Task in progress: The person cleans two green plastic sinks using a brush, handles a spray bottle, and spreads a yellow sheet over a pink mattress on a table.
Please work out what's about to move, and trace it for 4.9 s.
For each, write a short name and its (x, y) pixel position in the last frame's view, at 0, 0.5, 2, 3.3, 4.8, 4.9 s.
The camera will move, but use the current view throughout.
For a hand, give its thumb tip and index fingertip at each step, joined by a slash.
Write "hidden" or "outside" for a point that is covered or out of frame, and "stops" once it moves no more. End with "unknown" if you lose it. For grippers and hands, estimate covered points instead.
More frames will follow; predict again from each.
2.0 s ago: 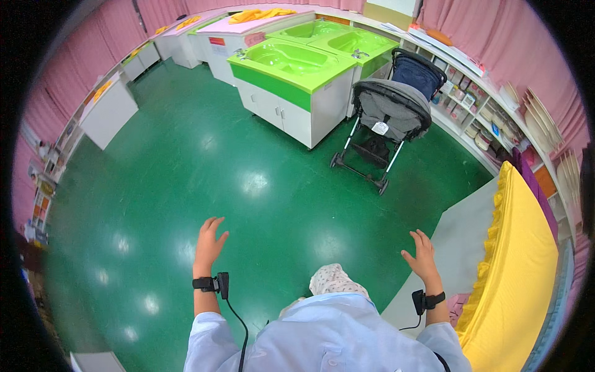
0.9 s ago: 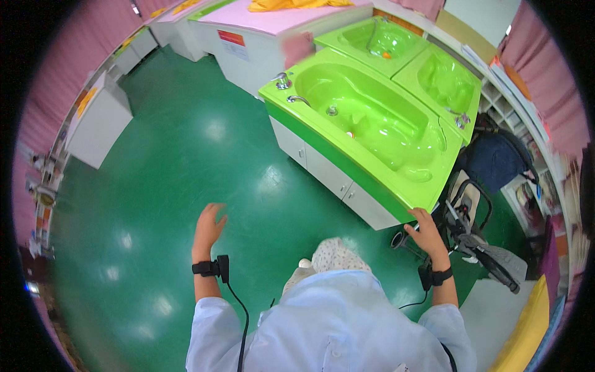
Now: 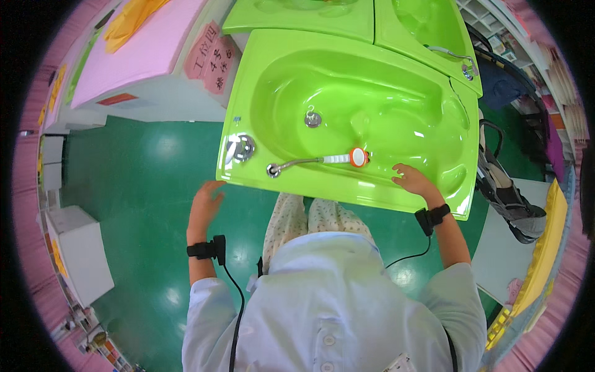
orange and white shower head: (357, 157) (356, 161) (270, 185) (273, 210) stops
left hand: (223, 196)/(224, 186) (204, 220)/(205, 212) (244, 185)/(251, 178) (399, 252)/(407, 248) (416, 183)/(418, 173) (417, 182)/(418, 172)
right hand: (391, 181)/(393, 170) (356, 172)/(362, 157) (292, 199)/(277, 176) (420, 312)/(439, 310) (521, 143)/(523, 133) (519, 125)/(519, 116)

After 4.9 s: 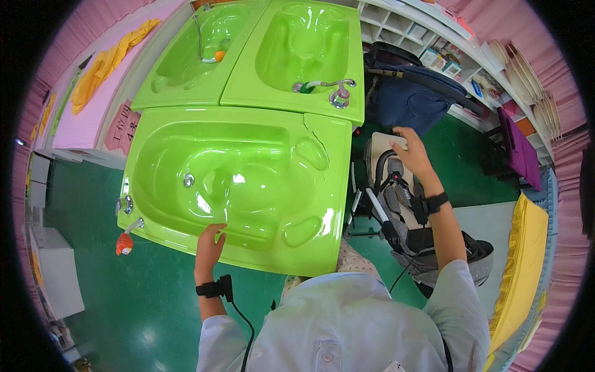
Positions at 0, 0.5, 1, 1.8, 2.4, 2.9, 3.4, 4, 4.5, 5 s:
green frog shower head: (306, 88) (306, 88) (304, 82) (324, 56) (363, 59) (345, 62) stops
left hand: (224, 235)/(224, 226) (228, 243)/(227, 235) (231, 241)/(229, 234) (228, 210)/(228, 204) (227, 220)/(226, 212) (229, 242)/(228, 234) (206, 300)/(189, 287) (155, 337)/(130, 333) (112, 317)/(87, 309) (82, 281)/(69, 270)
right hand: (393, 143)/(396, 131) (346, 88)/(348, 82) (320, 99)/(316, 89) (361, 83)/(359, 78) (357, 91)/(357, 85) (357, 96)/(361, 84) (341, 123)/(353, 90) (205, 264)/(174, 237) (125, 262)/(103, 227) (95, 234)/(83, 210)

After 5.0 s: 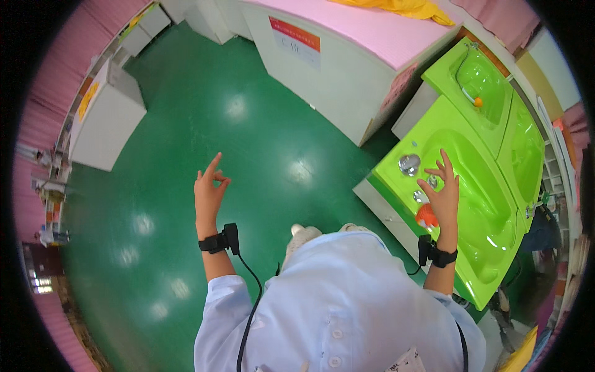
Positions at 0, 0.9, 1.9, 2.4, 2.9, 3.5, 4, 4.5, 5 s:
yellow ruffled sheet: (400, 6) (400, 6) (370, 3) outside outside (331, 20) outside (333, 14) (345, 10)
left hand: (233, 186)/(218, 153) (235, 26)/(237, 18) (331, 8)/(344, 7) (243, 8)/(245, 6) outside (271, 2)/(277, 4) outside (246, 1)/(252, 2) outside
right hand: (420, 182)/(444, 150) (388, 72)/(400, 62) (368, 24)/(381, 18) (351, 12)/outside outside (397, 40)/(394, 48) (430, 55)/(429, 61) (406, 46)/(421, 59) (431, 112)/(430, 118)

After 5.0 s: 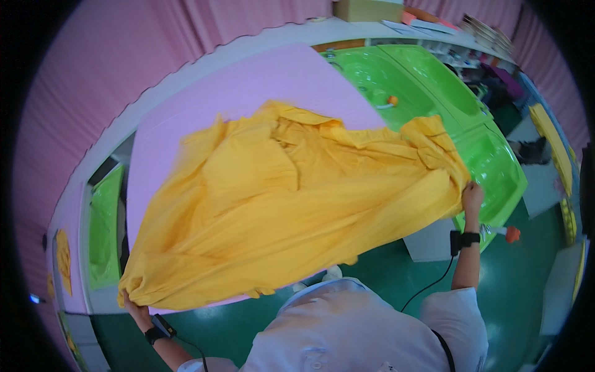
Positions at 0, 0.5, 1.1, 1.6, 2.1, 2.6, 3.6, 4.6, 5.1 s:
yellow ruffled sheet: (288, 205) (304, 213) (291, 215) (264, 217) (268, 202) (199, 139) (235, 134) (295, 193) (298, 187)
left hand: (121, 294)/(127, 286) (153, 303)/(162, 296) (120, 303)/(127, 290) (145, 277)/(152, 271) (183, 213)/(192, 210) (94, 183)/(100, 174) (80, 256)/(73, 250) (80, 255)/(88, 251) (105, 293)/(111, 290)
right hand: (459, 190)/(459, 192) (432, 200)/(428, 204) (452, 216)/(444, 206) (405, 201)/(410, 195) (377, 204)/(381, 187) (464, 106)/(460, 95) (477, 117)/(471, 112) (449, 185)/(443, 182) (432, 207)/(431, 202)

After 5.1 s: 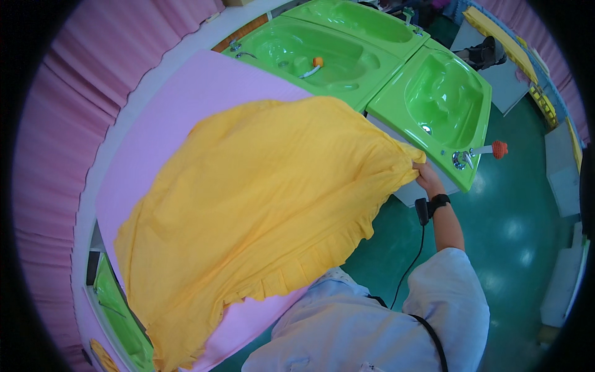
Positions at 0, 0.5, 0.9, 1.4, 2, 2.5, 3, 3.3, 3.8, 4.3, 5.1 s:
yellow ruffled sheet: (260, 205) (214, 271) (206, 260) (184, 299) (174, 335) (170, 328) (164, 334) (166, 341) (182, 317) (189, 283) (129, 311)
left hand: outside/(152, 367) outside outside (186, 350)/(183, 346) (154, 351)/(155, 341) (158, 336)/(167, 326) (179, 349)/(184, 346) (178, 356)/(185, 352) (189, 346)/(185, 339) (175, 343)/(173, 335) (118, 278)/(118, 274)
right hand: (412, 161)/(409, 156) (408, 159)/(409, 161) (300, 261)/(321, 237) (270, 298)/(284, 284) (232, 357)/(231, 344) (209, 363)/(210, 354) outside/(207, 366) outside/(207, 368) (222, 354)/(223, 346) (249, 355)/(258, 348) (153, 337)/(146, 329)

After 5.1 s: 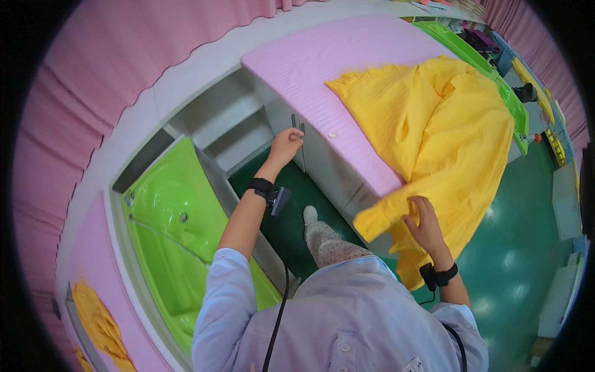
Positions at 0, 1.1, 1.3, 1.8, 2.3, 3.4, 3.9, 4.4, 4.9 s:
yellow ruffled sheet: (442, 144) (365, 65) (341, 50) (352, 64) (359, 70) (307, 58) (325, 66) (330, 72) (352, 82)
left hand: (300, 142)/(301, 136) (282, 18)/(292, 21) (264, 13)/(270, 17) (288, 41)/(296, 48) (281, 34)/(290, 40) (254, 69)/(262, 63) (252, 66)/(259, 64) (252, 80)/(252, 80) (269, 57)/(269, 54)
right hand: (407, 218)/(412, 198) (370, 150)/(403, 150) (319, 145)/(346, 120) (380, 109)/(381, 107) (364, 127)/(373, 120) (283, 136)/(297, 136) (324, 139)/(326, 140) (331, 150)/(329, 153) (347, 207)/(343, 208)

